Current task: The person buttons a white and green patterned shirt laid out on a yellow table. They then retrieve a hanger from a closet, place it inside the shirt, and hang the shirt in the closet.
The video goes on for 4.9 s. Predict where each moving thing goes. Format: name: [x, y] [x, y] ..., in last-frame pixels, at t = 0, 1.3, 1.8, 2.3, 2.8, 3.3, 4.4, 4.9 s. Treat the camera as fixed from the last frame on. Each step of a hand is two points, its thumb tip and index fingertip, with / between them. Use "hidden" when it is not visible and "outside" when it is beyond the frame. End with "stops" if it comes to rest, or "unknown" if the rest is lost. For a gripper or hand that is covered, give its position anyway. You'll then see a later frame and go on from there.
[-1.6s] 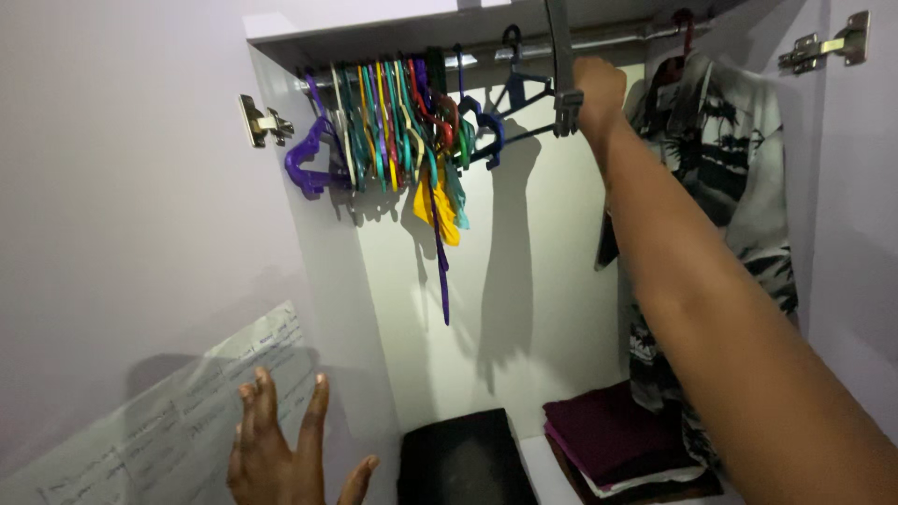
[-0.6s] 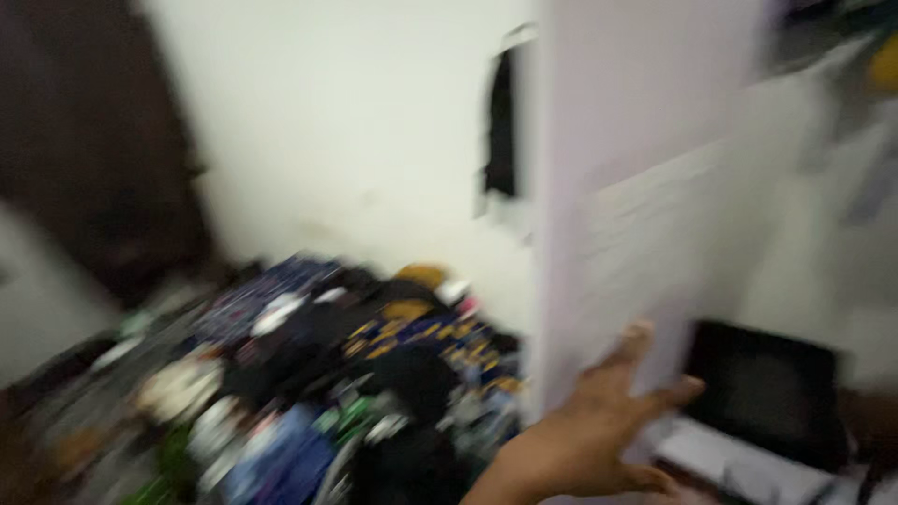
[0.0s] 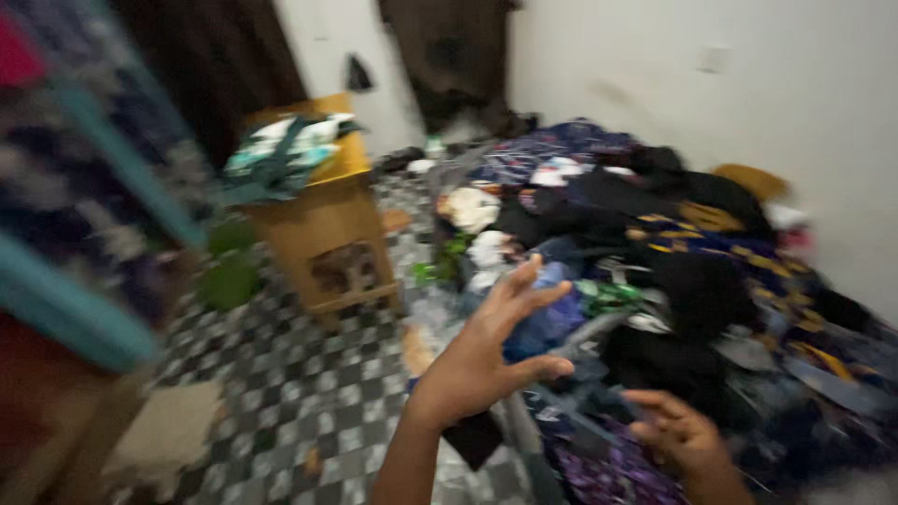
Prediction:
blue plastic hanger: [606, 407] [385, 183] [335, 158] [269, 114] [284, 103] [277, 109] [263, 88] [304, 104]
left hand: [572, 376]/[567, 288] [273, 183]/[239, 164] [253, 182]/[217, 163] [180, 127]/[141, 129] [204, 153]/[215, 156] [203, 116]/[218, 126] [221, 89]/[233, 100] [289, 88]/[297, 89]
right hand: [634, 430]/[625, 405] [380, 223]/[386, 219] [336, 184]/[335, 189] [273, 135]/[269, 145] [278, 115]/[272, 119] [266, 120]/[264, 123] [245, 100]/[254, 102] [282, 113]/[288, 117]

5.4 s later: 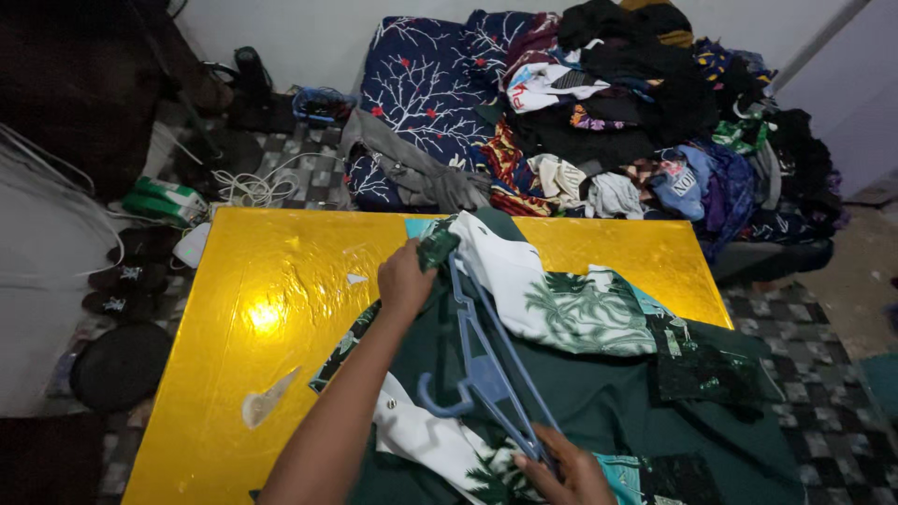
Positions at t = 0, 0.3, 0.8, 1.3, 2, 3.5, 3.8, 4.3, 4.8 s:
blue plastic hanger: [488, 376] [480, 388] [405, 412] [380, 363] [376, 343] [342, 342] stops
white and green palm-print shirt: [575, 379] [576, 388] [550, 404] [548, 410] [532, 395] [495, 404] [501, 392] [510, 380] [530, 381]
left hand: [434, 267]/[415, 240] [420, 244]/[410, 232] [364, 276]/[376, 254] [354, 320]/[372, 311] [367, 401]/[355, 361] [310, 467]/[316, 411] [348, 461]/[357, 412] [406, 411]/[410, 372] [395, 391]/[384, 357]
right hand: [522, 458]/[525, 431] [502, 487]/[506, 454] outside/[433, 490] [367, 453]/[388, 434] [361, 390]/[380, 381] [517, 486]/[516, 452] [595, 494]/[621, 448] [663, 486]/[677, 471] [843, 443]/[860, 440]

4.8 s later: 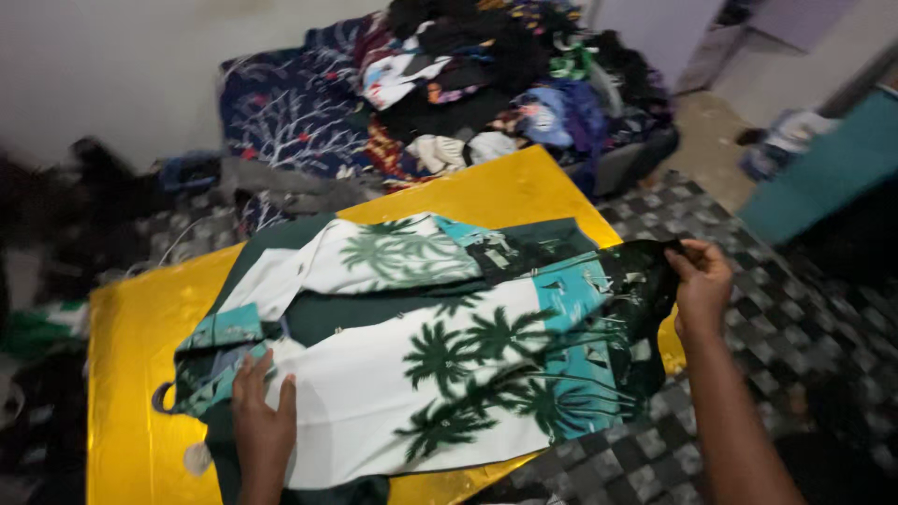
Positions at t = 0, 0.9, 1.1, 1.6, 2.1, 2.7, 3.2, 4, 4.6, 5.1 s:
white and green palm-print shirt: [428, 323] [437, 303] [434, 303] [434, 303] [434, 303] [434, 303] [425, 332] [421, 329] [431, 347] [442, 365]
left hand: [291, 382]/[268, 357] [208, 435]/[197, 446] [182, 405]/[167, 419] [172, 377]/[159, 382] [151, 380]/[144, 380] [151, 386]/[125, 382] [270, 499]/[248, 483] [352, 496]/[331, 486] outside outside
right hand: [667, 256]/[676, 248] [475, 321]/[466, 301] [416, 337]/[403, 316] [391, 328]/[392, 303] [393, 334]/[395, 312] [411, 325]/[423, 306] [580, 369]/[595, 357] [659, 407]/[651, 407] [674, 408]/[674, 407] [686, 433]/[700, 421]

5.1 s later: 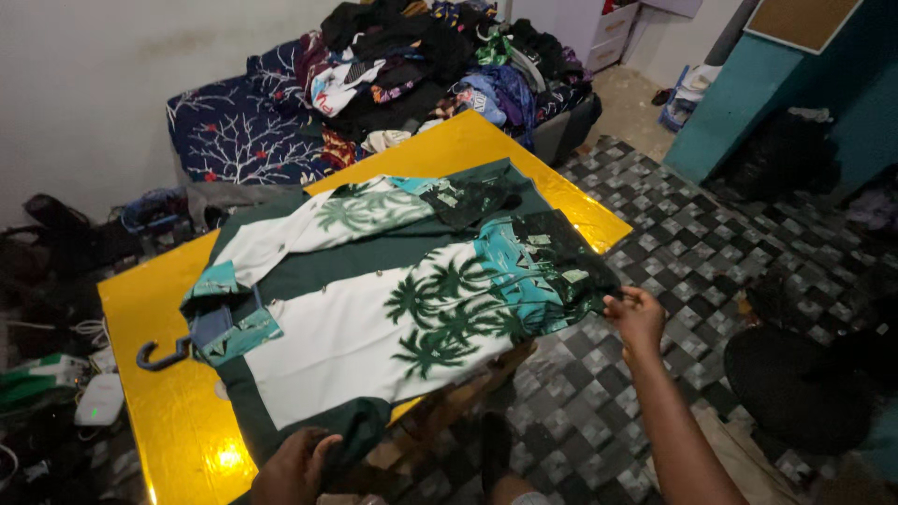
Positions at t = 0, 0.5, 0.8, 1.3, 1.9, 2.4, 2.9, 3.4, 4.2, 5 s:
white and green palm-print shirt: [400, 274] [386, 261] [381, 266] [380, 253] [381, 253] [391, 260] [390, 259] [396, 271] [393, 270] [397, 251]
left hand: [333, 439]/[322, 435] [326, 319]/[320, 324] [330, 255]/[326, 257] [297, 195]/[291, 192] [309, 194]/[303, 188] [295, 202]/[301, 186] [301, 196]/[301, 187] [308, 199]/[295, 185] [254, 226]/[249, 215] [234, 272]/[232, 269]
right hand: [606, 295]/[617, 287] [545, 211]/[542, 212] [505, 178]/[505, 173] [496, 153]/[499, 151] [469, 120]/[467, 115] [446, 177]/[445, 170] [528, 170]/[528, 165] [523, 174]/[523, 165] [486, 149]/[486, 135] [350, 266]/[339, 255]

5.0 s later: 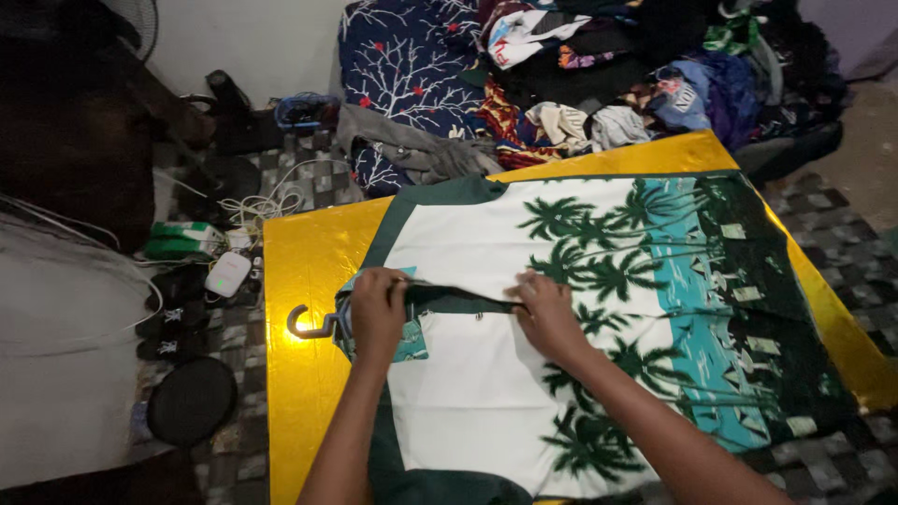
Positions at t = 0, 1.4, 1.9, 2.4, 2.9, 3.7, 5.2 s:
left hand: [402, 284]/[401, 279] [476, 327]/[467, 315] [468, 322]/[463, 318] [473, 320]/[463, 317] [467, 311]/[466, 308] [467, 307]/[466, 309] [470, 314]/[447, 312]
right hand: [516, 312]/[508, 293] [480, 308]/[483, 305] [483, 311]/[484, 306] [484, 305]/[481, 297] [479, 308]/[481, 302] [480, 316]/[480, 312] [507, 301]/[508, 291]

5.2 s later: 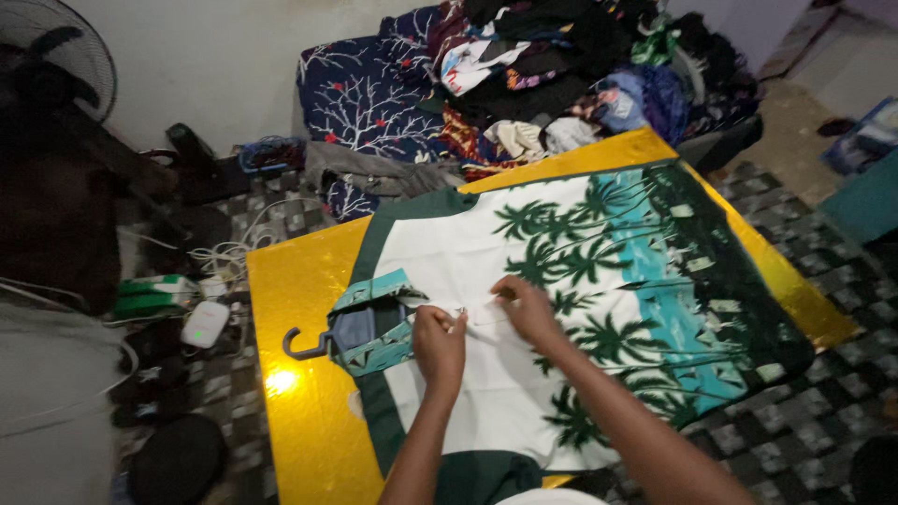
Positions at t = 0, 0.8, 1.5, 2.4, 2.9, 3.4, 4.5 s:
left hand: [465, 318]/[443, 320] [457, 339]/[427, 326] [525, 317]/[520, 312] [513, 299]/[514, 298] [512, 298]/[513, 297] [509, 295]/[516, 300] [518, 294]/[521, 299]
right hand: [498, 300]/[498, 291] [571, 315]/[566, 304] [526, 290]/[528, 288] [524, 290]/[523, 289] [531, 289]/[526, 289] [546, 292]/[534, 288] [541, 295]/[543, 289]

